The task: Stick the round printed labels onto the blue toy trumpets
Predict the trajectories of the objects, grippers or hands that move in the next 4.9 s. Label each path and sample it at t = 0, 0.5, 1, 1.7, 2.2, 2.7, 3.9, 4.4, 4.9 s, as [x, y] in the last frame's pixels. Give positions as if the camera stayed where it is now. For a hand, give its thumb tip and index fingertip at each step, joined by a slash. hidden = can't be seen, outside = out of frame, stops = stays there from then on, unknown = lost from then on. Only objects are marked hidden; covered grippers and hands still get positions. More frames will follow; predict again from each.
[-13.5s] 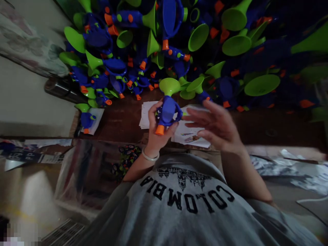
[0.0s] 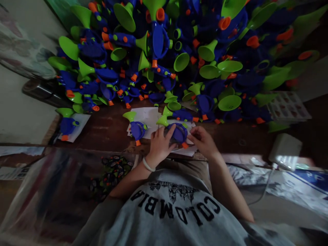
blue toy trumpet with green bell: [137, 130] [137, 130] [137, 130] [139, 129] [127, 131] [126, 132] [133, 127] [136, 127] [137, 128]
blue toy trumpet with green bell: [177, 133] [177, 133] [177, 133] [177, 133] [177, 133] [168, 130] [178, 125] [173, 126] [172, 126]
white label backing sheet: [179, 139] [215, 129] [182, 131] [201, 116] [147, 104] [145, 110] stops
oval printed label: hidden hidden hidden hidden hidden [126, 134] [135, 128] [138, 128] [138, 130]
left hand: [174, 142]/[173, 126] [167, 139]/[167, 125] [164, 131]/[163, 125] [149, 134]/[135, 120] [137, 135]/[123, 125] [122, 135]/[132, 126] [141, 133]/[136, 122] [144, 135]/[137, 119] [138, 131]/[136, 120]
right hand: [188, 134]/[194, 134] [238, 126]/[247, 124] [204, 140]/[205, 140] [218, 120]/[224, 119] [164, 108]/[161, 104] [170, 137]/[172, 125] [189, 129]/[187, 123] [185, 130]/[187, 126] unknown

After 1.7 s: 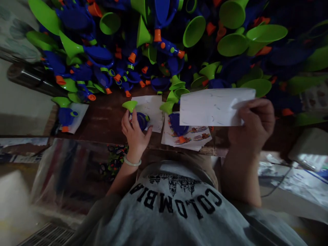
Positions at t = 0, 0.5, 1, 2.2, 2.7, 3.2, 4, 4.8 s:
blue toy trumpet with green bell: [140, 121] [127, 123] [125, 125] [133, 119] [136, 120] [136, 121] [140, 122] [148, 127]
blue toy trumpet with green bell: [177, 123] [177, 123] [177, 123] [186, 118] [181, 119] [179, 119] [175, 118] [175, 118]
white label backing sheet: [216, 107] [147, 92] [144, 100] stops
oval printed label: hidden hidden [125, 127] [135, 121] [137, 122] [138, 123] [143, 124] [152, 128]
left hand: [152, 126]/[135, 111] [137, 127]/[122, 116] [120, 129]/[132, 118] [142, 127]/[136, 114] [145, 130]/[137, 110] [137, 125]/[136, 111] [139, 127]/[135, 113] [140, 135]/[143, 118]
right hand: [237, 112]/[246, 111] [168, 97]/[165, 91] [175, 131]/[177, 117] [198, 123]/[196, 115] [194, 124]/[195, 119] unknown

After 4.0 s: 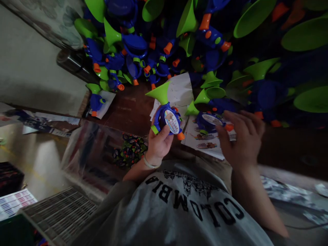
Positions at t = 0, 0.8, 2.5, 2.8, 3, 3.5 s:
blue toy trumpet with green bell: [168, 118] [176, 126] hidden [187, 142] [186, 141] [184, 142]
oval printed label: [172, 122] [181, 127] [198, 141] [196, 140] [195, 143] [192, 147]
left hand: [169, 124]/[163, 109] [170, 133]/[171, 115] unknown
right hand: [215, 127]/[220, 113] [187, 138]/[186, 122] [202, 130]/[199, 131] [202, 130]/[201, 132] [205, 136]/[202, 137] [198, 145]/[197, 145]

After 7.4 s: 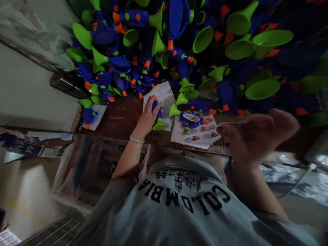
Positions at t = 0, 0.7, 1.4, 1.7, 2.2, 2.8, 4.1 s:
blue toy trumpet with green bell: [191, 120] [192, 116] [185, 110] [193, 111] [192, 110] [192, 110] [190, 115]
oval printed label: hidden [233, 119] [205, 113] [201, 116] [199, 117] [199, 117] [195, 120]
left hand: [156, 114]/[162, 103] [194, 127]/[197, 113] [181, 119]/[173, 102] [194, 129]/[187, 111] [193, 123]/[188, 113] [191, 121]/[187, 113] [193, 131]/[188, 124]

